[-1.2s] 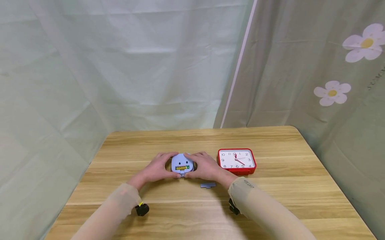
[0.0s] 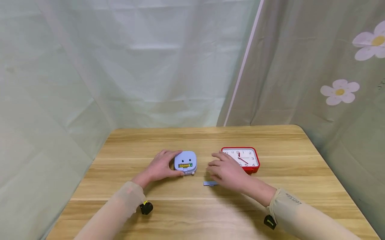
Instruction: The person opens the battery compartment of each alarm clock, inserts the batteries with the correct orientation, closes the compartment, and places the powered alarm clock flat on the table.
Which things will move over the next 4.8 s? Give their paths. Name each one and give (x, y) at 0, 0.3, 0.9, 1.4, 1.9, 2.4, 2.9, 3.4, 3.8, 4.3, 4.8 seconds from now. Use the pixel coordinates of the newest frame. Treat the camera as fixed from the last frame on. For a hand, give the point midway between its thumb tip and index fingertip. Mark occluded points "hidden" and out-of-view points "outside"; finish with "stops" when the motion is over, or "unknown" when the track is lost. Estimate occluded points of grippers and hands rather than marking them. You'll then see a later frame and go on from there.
light blue battery cover: (210, 183) (208, 183) (208, 183) (206, 182) (196, 171) (183, 165) stops

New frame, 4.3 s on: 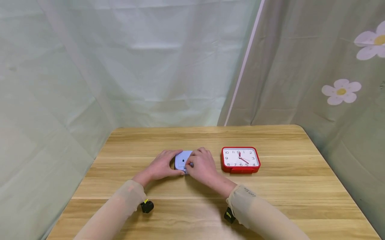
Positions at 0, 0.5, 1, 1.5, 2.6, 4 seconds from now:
light blue battery cover: (183, 166) (183, 166) (186, 166) (186, 166) (186, 166) (189, 160)
right hand: (180, 166) (181, 166) (184, 161) (181, 161) (181, 160) (185, 156)

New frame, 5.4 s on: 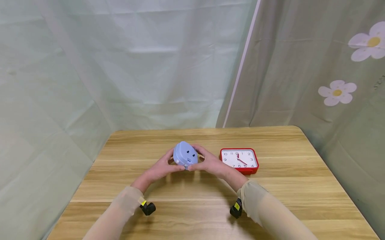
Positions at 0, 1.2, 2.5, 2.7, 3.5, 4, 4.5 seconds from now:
right hand: (181, 157) (178, 155) (182, 147) (183, 146) (184, 148) (186, 148) (184, 153)

